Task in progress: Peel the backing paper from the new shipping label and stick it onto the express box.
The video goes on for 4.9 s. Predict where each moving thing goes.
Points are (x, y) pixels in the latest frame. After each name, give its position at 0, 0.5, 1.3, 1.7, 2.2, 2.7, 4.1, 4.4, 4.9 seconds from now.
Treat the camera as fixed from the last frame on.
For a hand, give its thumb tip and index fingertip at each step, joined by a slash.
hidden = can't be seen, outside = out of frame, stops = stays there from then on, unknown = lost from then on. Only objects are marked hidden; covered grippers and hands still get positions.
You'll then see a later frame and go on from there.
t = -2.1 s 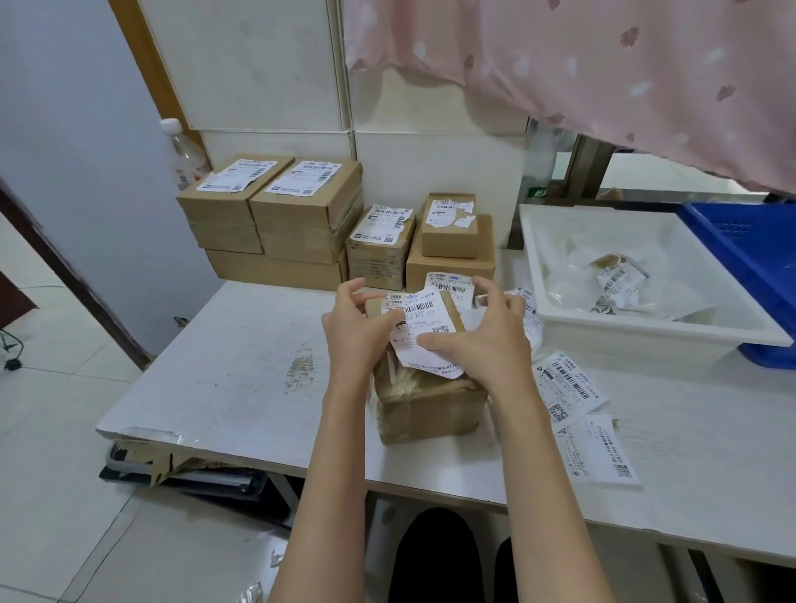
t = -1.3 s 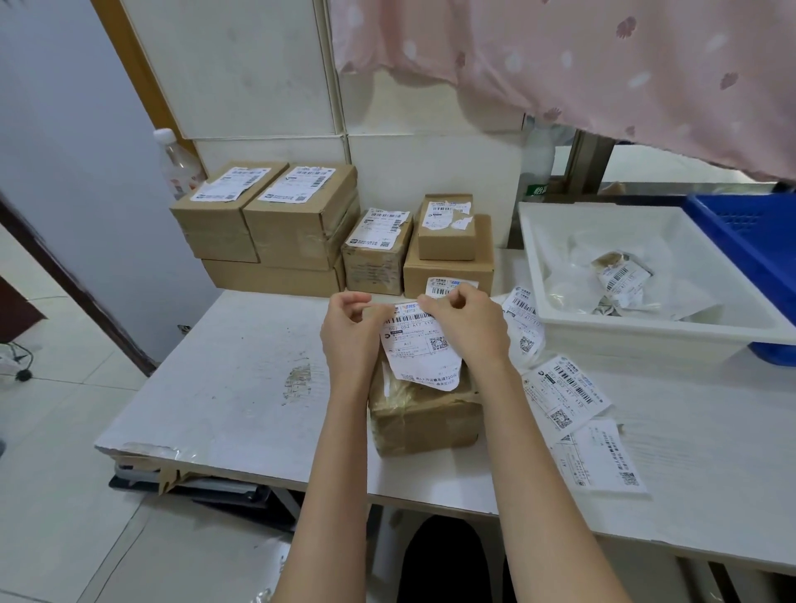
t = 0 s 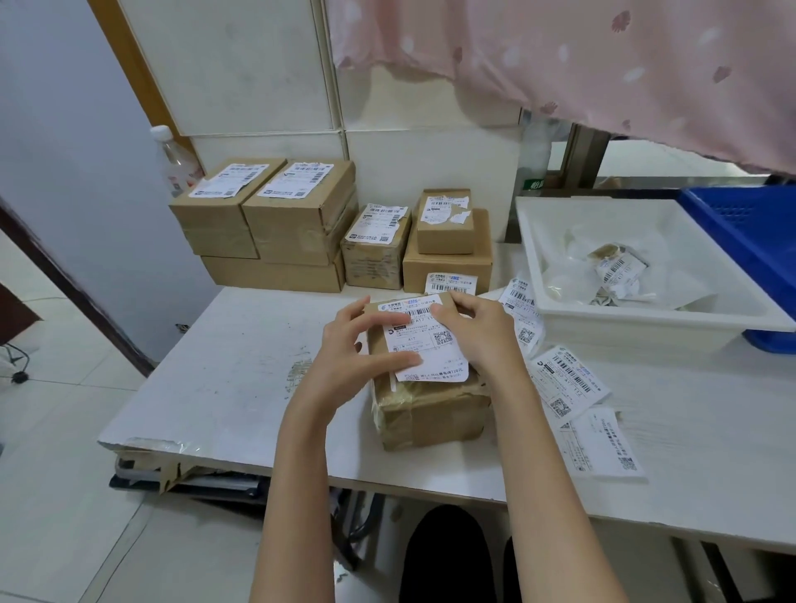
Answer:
left hand: (426, 363)/(417, 318) (427, 371)/(416, 309) (428, 391)/(407, 302) (436, 378)/(406, 300) (422, 350)/(403, 299) (382, 342)/(393, 312) (416, 382)/(398, 313) (424, 376)/(403, 310) (402, 341)/(348, 298)
right hand: (432, 305)/(440, 305) (434, 359)/(444, 310) (443, 391)/(434, 318) (452, 356)/(441, 318) (439, 331)/(441, 323) (433, 322)/(442, 320) (413, 365)/(435, 300) (418, 389)/(434, 310) (444, 342)/(458, 302)

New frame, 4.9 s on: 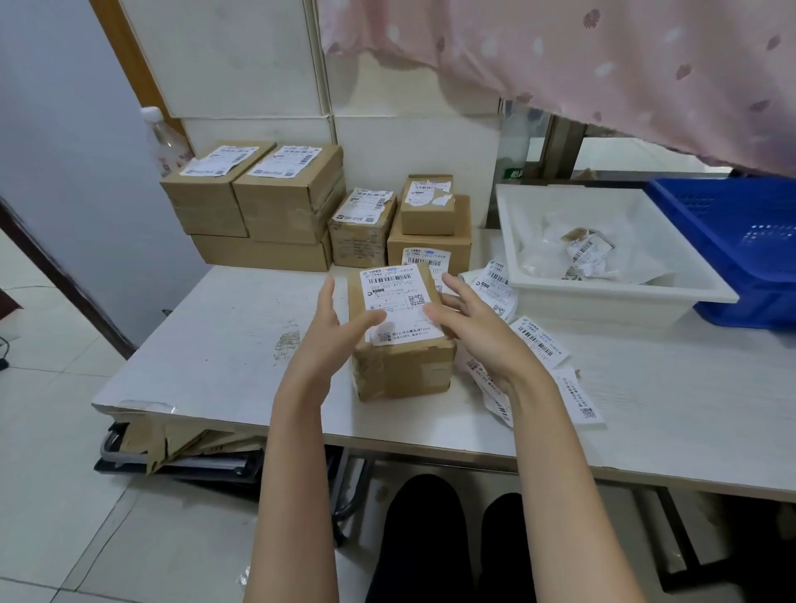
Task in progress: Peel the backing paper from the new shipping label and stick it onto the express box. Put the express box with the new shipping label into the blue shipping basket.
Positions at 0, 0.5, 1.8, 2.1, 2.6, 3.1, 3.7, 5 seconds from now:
taped brown cardboard box: (400, 336) (397, 330) (699, 200) outside (778, 187) (734, 206) (732, 200) (715, 208)
new white shipping label: (399, 303) (394, 298) (688, 165) outside (767, 165) (725, 188) (722, 188) (716, 192)
small brown cardboard box: (428, 205) (428, 205) (428, 205) (428, 205) (428, 205) (428, 205) (428, 205) (440, 194)
left hand: (383, 307)/(335, 270) (375, 309)/(363, 323) (665, 172)/(624, 203) outside/(763, 179) (754, 173)/(715, 187) (721, 193)/(670, 181) (713, 184)/(659, 175) (428, 199)/(413, 203)
right hand: (423, 308)/(437, 275) (407, 308)/(421, 303) (730, 172)/(707, 196) outside outside (757, 194)/(753, 207) (756, 169)/(783, 174) (438, 200)/(460, 202)

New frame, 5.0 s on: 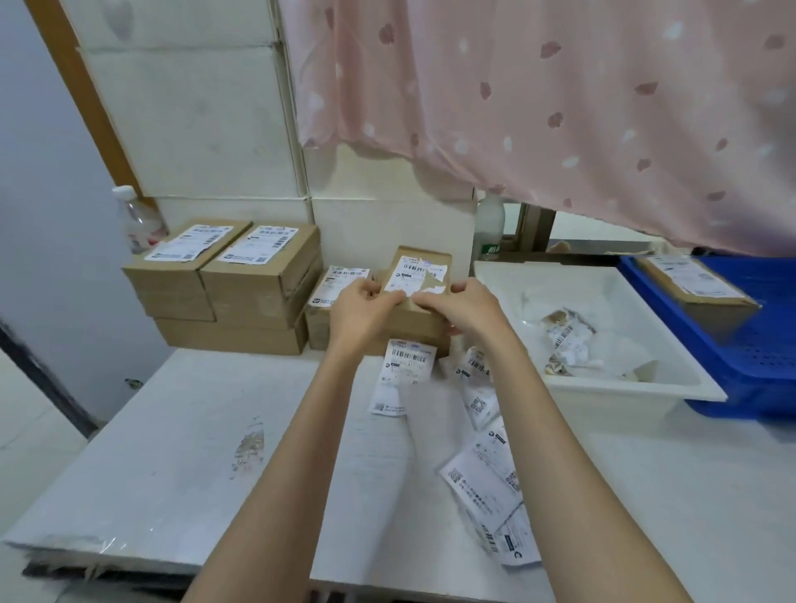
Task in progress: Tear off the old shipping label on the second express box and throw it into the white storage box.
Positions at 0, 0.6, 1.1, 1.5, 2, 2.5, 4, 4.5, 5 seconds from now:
small brown cardboard box: (417, 283) (359, 438) (363, 455) (368, 458) (363, 461) (366, 457) stops
torn old shipping label: (414, 275) (352, 425) (351, 451) stops
left hand: (405, 291)/(389, 293) (344, 460)/(335, 405) (323, 406)/(318, 383) (330, 404)/(341, 402) (335, 400)/(343, 397) (332, 401)/(342, 396) stops
right hand: (414, 293)/(438, 293) (350, 465)/(388, 441) (367, 430)/(373, 410) (368, 425)/(346, 407) (346, 411)/(339, 410) (352, 411)/(345, 411) (351, 411)/(344, 412) (346, 410)/(350, 420) (356, 419)/(359, 420)

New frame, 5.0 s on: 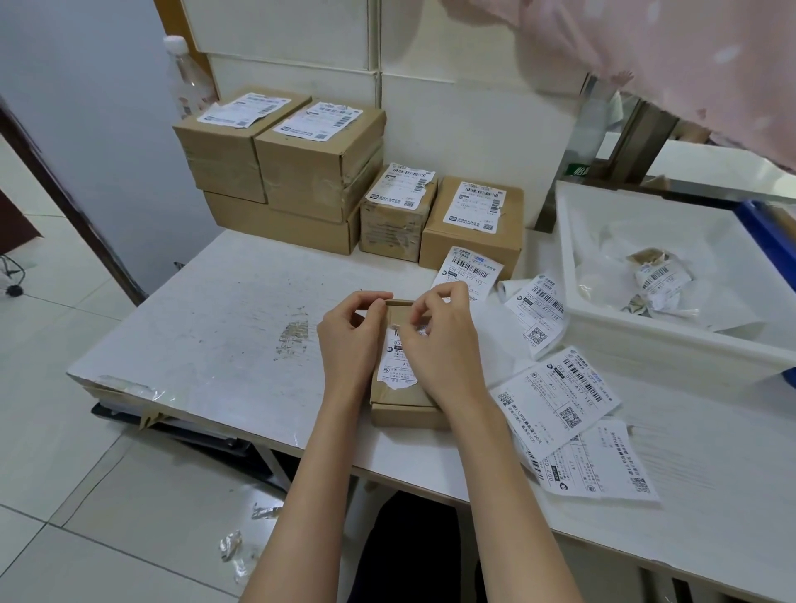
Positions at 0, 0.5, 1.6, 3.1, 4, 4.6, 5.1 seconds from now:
right hand: (406, 323)/(410, 325) (414, 326)/(411, 306) (410, 329)/(397, 328) (400, 342)/(383, 342) (392, 345)/(401, 353) (384, 347)/(401, 353) (380, 338)/(396, 355)

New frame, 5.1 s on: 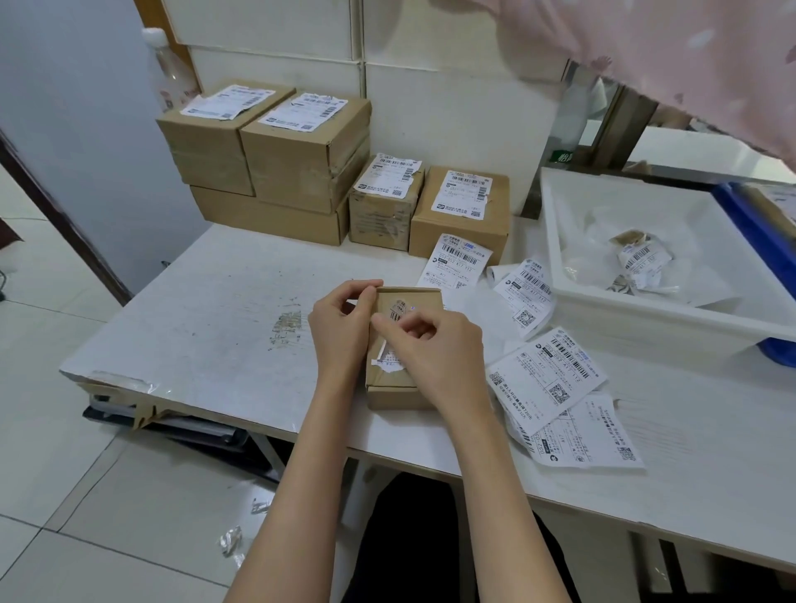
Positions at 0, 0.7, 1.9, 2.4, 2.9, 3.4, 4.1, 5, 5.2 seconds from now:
right hand: (373, 323)/(389, 339) (374, 351)/(381, 350) (377, 356)/(388, 359) (387, 350)/(396, 347) (410, 327)/(406, 344) (413, 333)/(403, 338) (381, 337)/(404, 329) (421, 316)/(418, 296) (416, 314)/(408, 309)

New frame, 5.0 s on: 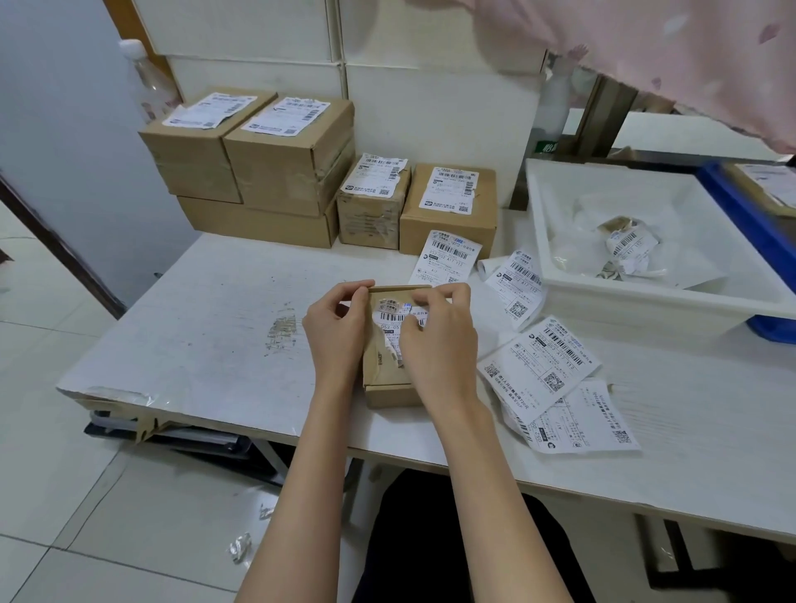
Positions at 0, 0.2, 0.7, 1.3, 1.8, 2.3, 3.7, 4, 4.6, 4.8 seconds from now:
right hand: (414, 313)/(410, 293) (409, 311)/(401, 306) (405, 320)/(403, 305) (400, 316)/(401, 310) (395, 316)/(389, 314) (395, 315)/(392, 316) (394, 330)/(397, 337) (402, 316)/(405, 329) (401, 314)/(406, 331) (380, 318)/(400, 336)

